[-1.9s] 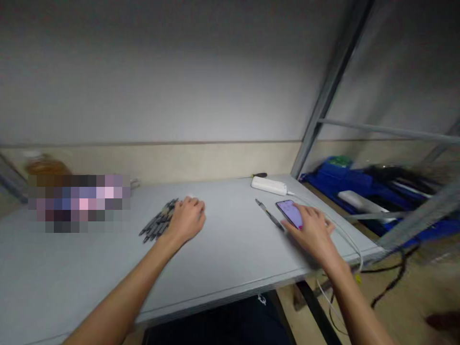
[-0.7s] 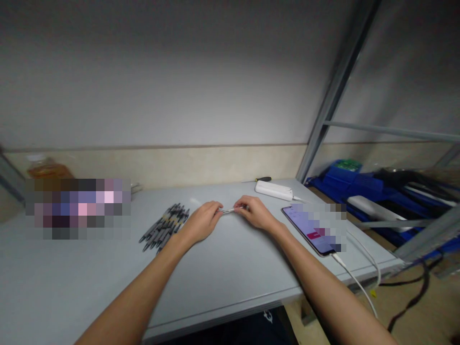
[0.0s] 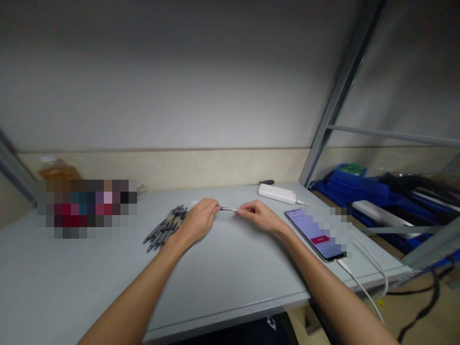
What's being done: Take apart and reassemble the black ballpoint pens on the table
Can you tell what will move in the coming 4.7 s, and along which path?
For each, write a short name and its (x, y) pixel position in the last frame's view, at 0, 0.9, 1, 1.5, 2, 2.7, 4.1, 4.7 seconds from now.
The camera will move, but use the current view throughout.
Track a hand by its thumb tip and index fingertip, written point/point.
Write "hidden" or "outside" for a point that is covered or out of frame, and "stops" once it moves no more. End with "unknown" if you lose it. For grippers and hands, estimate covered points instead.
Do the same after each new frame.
black ballpoint pen: (230, 210) (233, 210) (233, 211) (233, 212) (233, 211) (232, 202) (230, 197) (232, 198)
left hand: (219, 208)/(220, 213) (219, 208)/(216, 221) (220, 209)/(217, 221) (221, 209)/(217, 222) (222, 211)/(222, 213) (218, 205)/(217, 205) (205, 192)/(202, 207) (208, 193)/(203, 209)
right hand: (237, 212)/(237, 219) (235, 214)/(234, 205) (236, 212)/(235, 211) (238, 209)/(239, 220) (238, 210)/(238, 210) (243, 203)/(242, 200) (254, 194)/(253, 195) (251, 195)/(250, 196)

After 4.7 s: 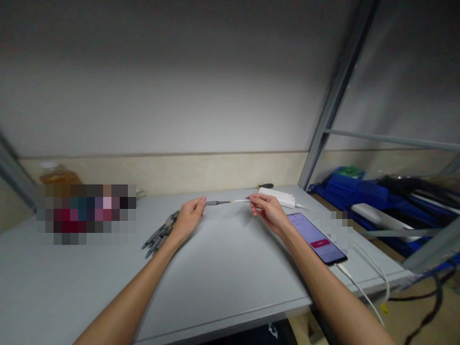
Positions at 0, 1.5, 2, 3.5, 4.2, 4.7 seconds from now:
black ballpoint pen: (230, 201) (232, 205) (231, 205) (231, 209) (231, 207) (260, 213)
left hand: (206, 197)/(202, 213) (213, 205)/(213, 204) (213, 207)/(213, 205) (215, 209)/(215, 209) (220, 213)/(221, 213) (227, 222)/(229, 225)
right hand: (249, 199)/(248, 199) (242, 208)/(241, 204) (241, 204)/(240, 209) (240, 207)/(247, 219) (245, 199)/(246, 207) (275, 180)/(265, 192)

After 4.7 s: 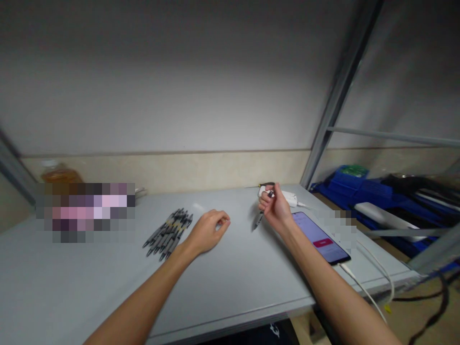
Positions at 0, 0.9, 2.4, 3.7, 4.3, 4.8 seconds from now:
left hand: (229, 221)/(231, 224) (218, 219)/(219, 224) (219, 220)/(220, 225) (219, 221)/(220, 226) (218, 219)/(219, 225) (210, 218)/(211, 216)
right hand: (278, 179)/(268, 191) (278, 187)/(281, 198) (272, 188)/(268, 190) (258, 216)/(260, 210) (267, 215)/(260, 211) (268, 214)/(262, 209)

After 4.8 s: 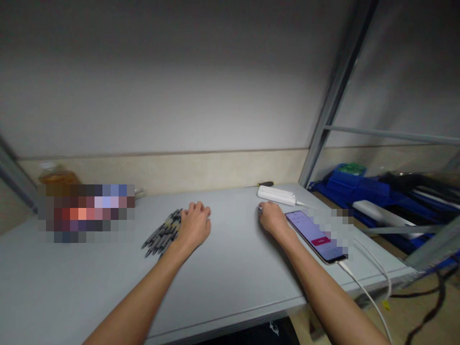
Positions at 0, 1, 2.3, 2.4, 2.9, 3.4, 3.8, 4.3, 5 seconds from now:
black ballpoint pen: hidden hidden (226, 215) (226, 214) (226, 211) (230, 212) (230, 212) (232, 208) (232, 208)
left hand: (208, 219)/(209, 216) (197, 223)/(210, 218) (223, 218)/(224, 218) (222, 220)/(223, 219) (219, 214)/(223, 214) (220, 212)/(222, 213) (218, 214)/(220, 218) (220, 212)/(221, 209) (215, 207)/(216, 217)
right hand: (266, 213)/(261, 209) (246, 211)/(244, 205) (243, 203)/(242, 205) (244, 202)/(243, 204) (239, 211)/(238, 213) (236, 212)/(234, 222) (235, 212)/(234, 221) (236, 208)/(235, 213) (237, 209)/(233, 208)

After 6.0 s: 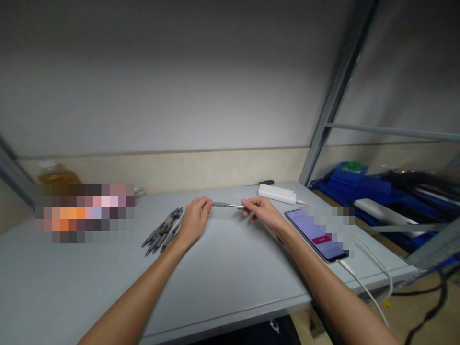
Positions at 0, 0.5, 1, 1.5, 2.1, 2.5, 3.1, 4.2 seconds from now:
black ballpoint pen: (231, 205) (231, 205) (230, 202) (228, 199) (228, 196) (228, 197) (232, 201) (232, 199)
left hand: (211, 202)/(212, 211) (210, 201)/(210, 212) (209, 199)/(209, 212) (205, 194)/(200, 211) (200, 193)/(198, 209) (201, 194)/(199, 210) (213, 201)/(214, 213) (217, 205)/(214, 204)
right hand: (240, 202)/(241, 212) (240, 204)/(240, 211) (242, 205)/(240, 202) (246, 201)/(246, 193) (251, 197)/(251, 190) (250, 198)/(249, 191) (242, 201)/(241, 196) (246, 193)/(243, 203)

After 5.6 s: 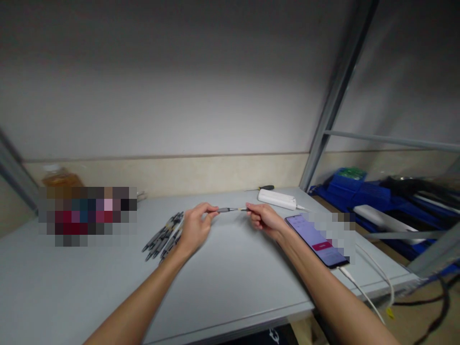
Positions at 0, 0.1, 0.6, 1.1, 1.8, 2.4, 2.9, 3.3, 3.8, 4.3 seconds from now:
black ballpoint pen: (235, 210) (236, 209) (243, 207) (266, 215) (268, 219) (267, 218) (268, 220) (263, 214) (258, 215) (259, 216)
left hand: (216, 212)/(219, 213) (218, 214)/(222, 216) (225, 221)/(230, 222) (229, 225)/(228, 224) (220, 222)/(218, 229) (203, 214)/(203, 214) (203, 216)/(202, 215) (200, 218)/(202, 215) (197, 222)/(199, 215) (191, 223)/(196, 217)
right hand: (245, 203)/(250, 213) (247, 203)/(253, 213) (251, 196)/(253, 205) (270, 188)/(267, 201) (272, 189)/(276, 207) (268, 189)/(274, 207) (269, 188)/(275, 205) (261, 192)/(256, 200) (253, 213)/(255, 218) (262, 218)/(257, 212)

